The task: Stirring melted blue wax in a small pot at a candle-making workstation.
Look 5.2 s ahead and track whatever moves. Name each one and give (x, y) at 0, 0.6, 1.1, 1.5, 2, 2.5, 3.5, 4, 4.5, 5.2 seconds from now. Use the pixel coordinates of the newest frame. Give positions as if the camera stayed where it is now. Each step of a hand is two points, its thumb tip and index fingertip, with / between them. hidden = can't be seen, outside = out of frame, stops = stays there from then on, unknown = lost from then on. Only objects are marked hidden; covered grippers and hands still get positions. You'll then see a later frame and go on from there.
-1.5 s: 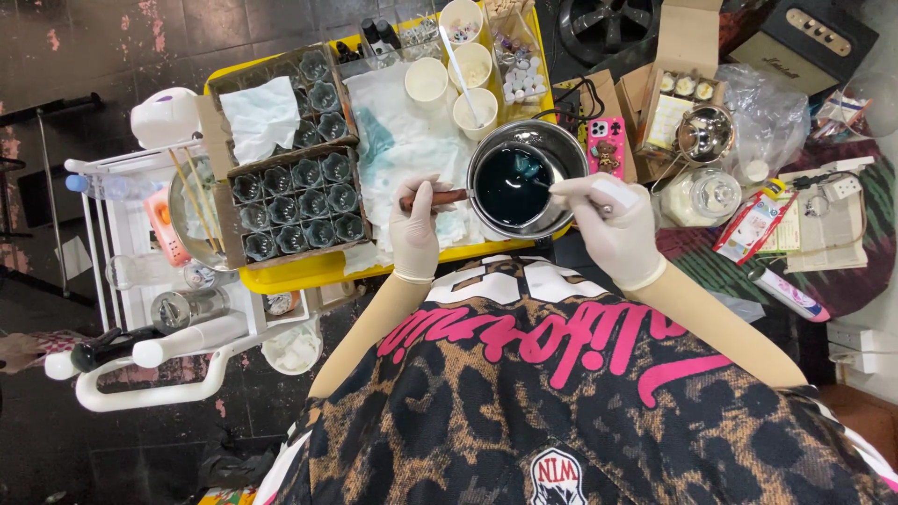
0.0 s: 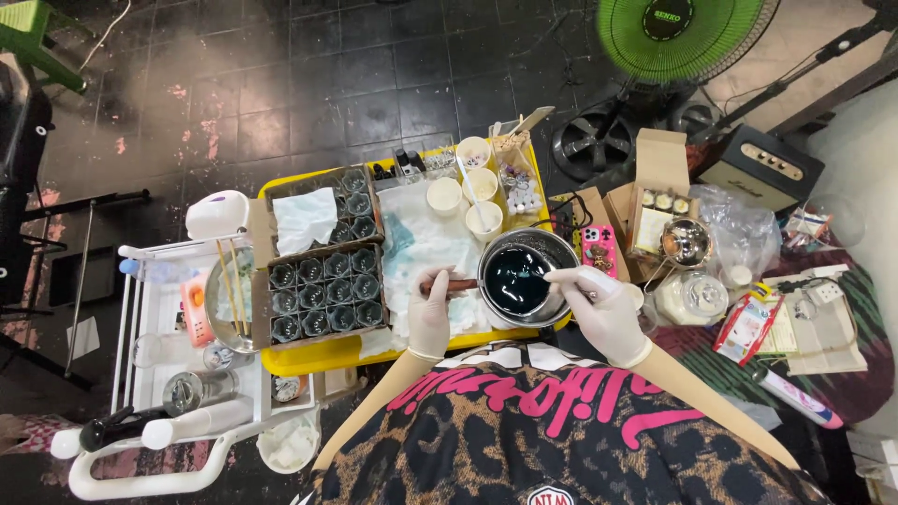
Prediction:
thin metal stirring spoon: (556, 283) (541, 283) (541, 300) (555, 269) (555, 281) (563, 276) (566, 274) (540, 284) (573, 279) (558, 271)
right hand: (564, 288)/(549, 277) (547, 293)/(533, 283) (541, 302)/(526, 293) (562, 266)/(550, 257) (588, 264)/(579, 254) (574, 269)/(563, 258) (575, 269)/(563, 259) (562, 274)/(550, 266) (576, 275)/(564, 269) (573, 271)/(561, 265)

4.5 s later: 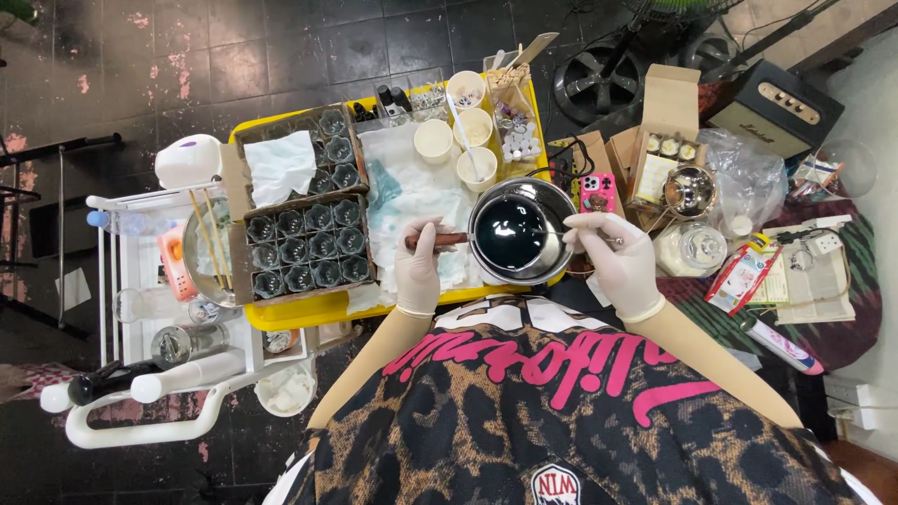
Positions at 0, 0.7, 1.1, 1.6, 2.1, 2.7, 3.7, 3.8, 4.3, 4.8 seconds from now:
thin metal stirring spoon: (578, 234) (563, 226) (553, 251) (586, 225) (618, 230) (580, 224) (593, 211) (576, 214) (548, 257) (559, 214)
right hand: (583, 230)/(569, 224) (579, 225)/(566, 219) (564, 242)/(551, 229) (621, 215)/(617, 195) (657, 218)/(650, 203) (620, 201)/(618, 187) (628, 201)/(623, 181) (603, 213)/(594, 190) (550, 258)/(538, 246) (564, 220)/(555, 206)

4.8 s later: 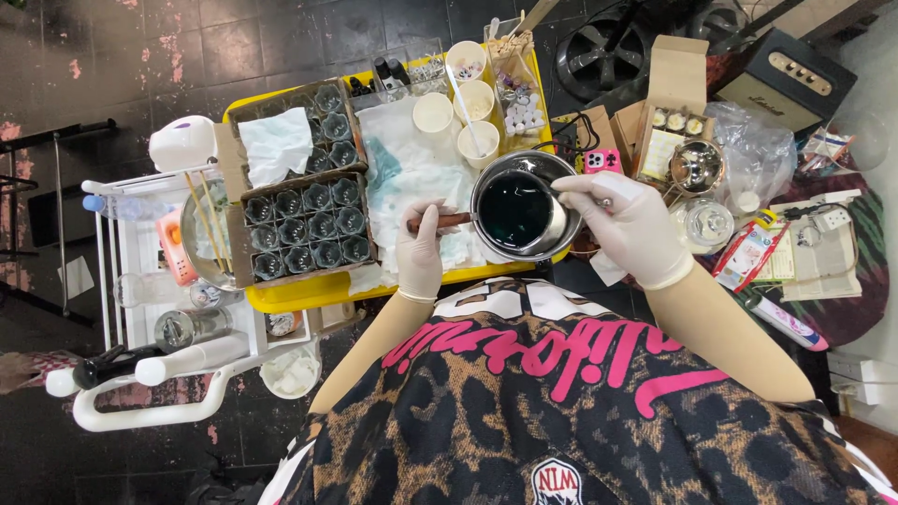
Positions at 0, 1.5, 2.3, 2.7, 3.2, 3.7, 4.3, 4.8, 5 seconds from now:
thin metal stirring spoon: (565, 194) (569, 212) (562, 209) (536, 226) (548, 225) (557, 219) (533, 223) (544, 245) (531, 237)
right hand: (570, 200)/(561, 186) (569, 212)/(559, 198) (571, 212)/(556, 199) (542, 229)/(525, 222) (561, 225)/(544, 215) (562, 207)/(549, 200) (543, 231)/(530, 225) (555, 249)/(542, 242) (540, 249)/(527, 241)

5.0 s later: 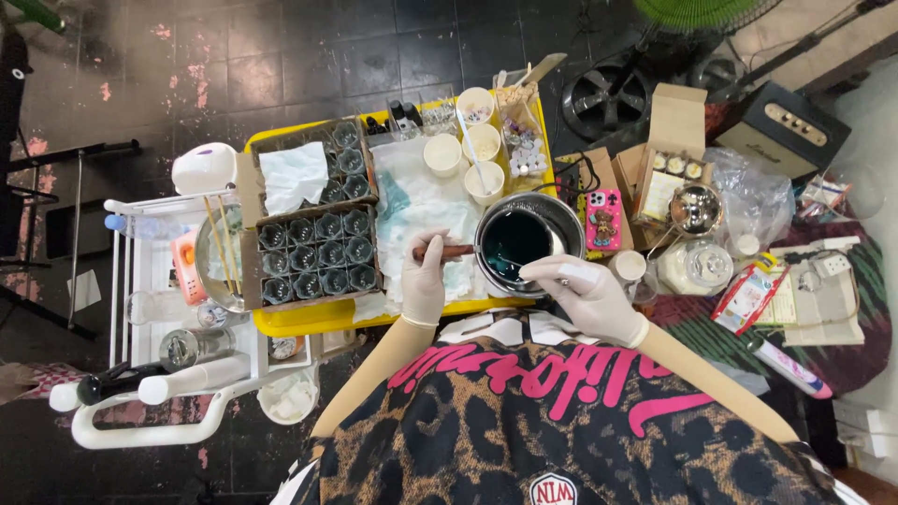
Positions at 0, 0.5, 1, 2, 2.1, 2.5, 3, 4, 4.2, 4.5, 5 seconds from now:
thin metal stirring spoon: (530, 269) (537, 226) (551, 272) (578, 256) (574, 264) (565, 248) (584, 265) (634, 247) (633, 247) (641, 251) (656, 261)
left hand: (438, 240)/(444, 233) (437, 240)/(444, 232) (436, 240)/(443, 231) (441, 238)/(447, 229) (444, 238)/(449, 229) (461, 240)/(469, 233) (476, 233)/(486, 227) (501, 235)/(507, 233) stops
right hand: (538, 282)/(527, 274) (540, 233)/(528, 220) (561, 270)/(552, 264) (589, 257)/(574, 251) (581, 268)/(567, 262) (576, 263)/(563, 257) (589, 266)/(575, 257) (643, 254)/(634, 242) (639, 259)/(630, 246) (650, 262)/(641, 248) (676, 280)/(670, 268)

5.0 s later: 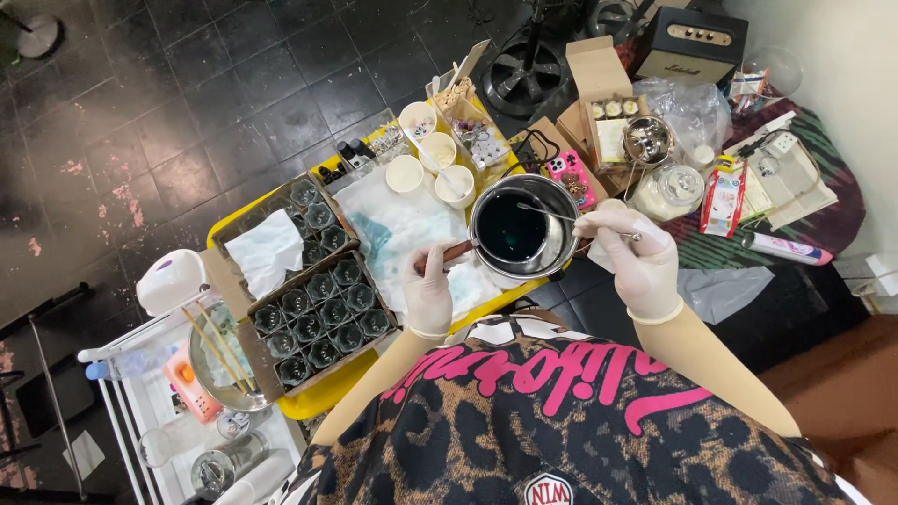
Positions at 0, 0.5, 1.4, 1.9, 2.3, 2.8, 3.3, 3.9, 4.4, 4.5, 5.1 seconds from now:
thin metal stirring spoon: (574, 220) (576, 224) (533, 236) (566, 216) (562, 241) (532, 230) (558, 228) (552, 201) (521, 229) (518, 220) (533, 235)
right hand: (599, 231)/(588, 223) (604, 235)/(593, 227) (535, 242)/(523, 234) (577, 217)/(564, 206) (569, 241)/(554, 231) (543, 233)/(530, 226) (566, 233)/(552, 222) (558, 196)/(547, 185) (518, 233)/(505, 224) (517, 221)/(505, 213) (536, 234)/(520, 227)

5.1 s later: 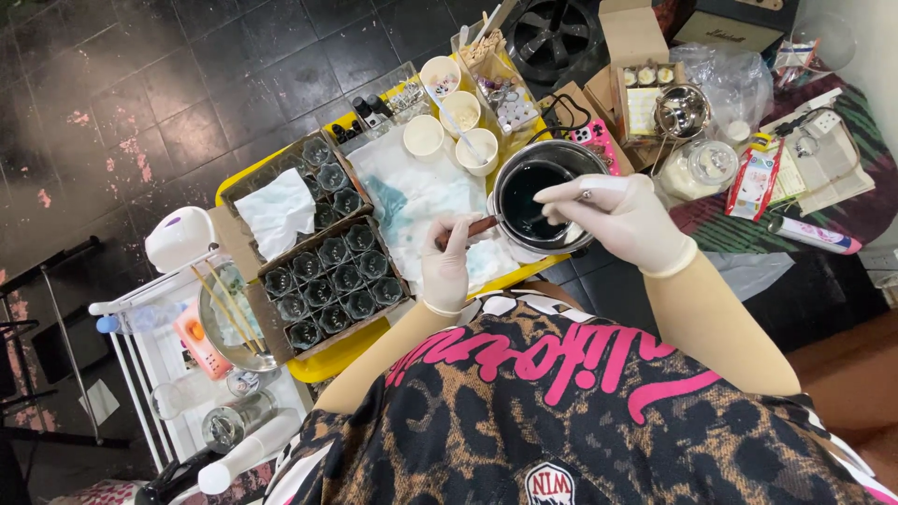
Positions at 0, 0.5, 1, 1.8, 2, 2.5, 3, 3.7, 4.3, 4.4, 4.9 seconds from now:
thin metal stirring spoon: (557, 208) (572, 187) (558, 181) (529, 174) (537, 175) (517, 185) (543, 182) (545, 171) (527, 177) (535, 176) (517, 182)
left hand: (463, 224)/(471, 221) (466, 222)/(473, 219) (467, 223)/(475, 222) (436, 224)/(443, 225) (432, 224)/(436, 226) (431, 222)/(435, 221) (432, 218)/(438, 217) stops
right hand: (561, 207)/(544, 198) (578, 192)/(562, 174) (559, 186)/(545, 181) (532, 178)/(516, 171) (544, 177)/(529, 169) (523, 189)/(508, 185) (553, 186)/(537, 179) (548, 175)/(532, 166) (527, 180)/(513, 171) (539, 174)/(524, 165) (521, 187)/(506, 184)

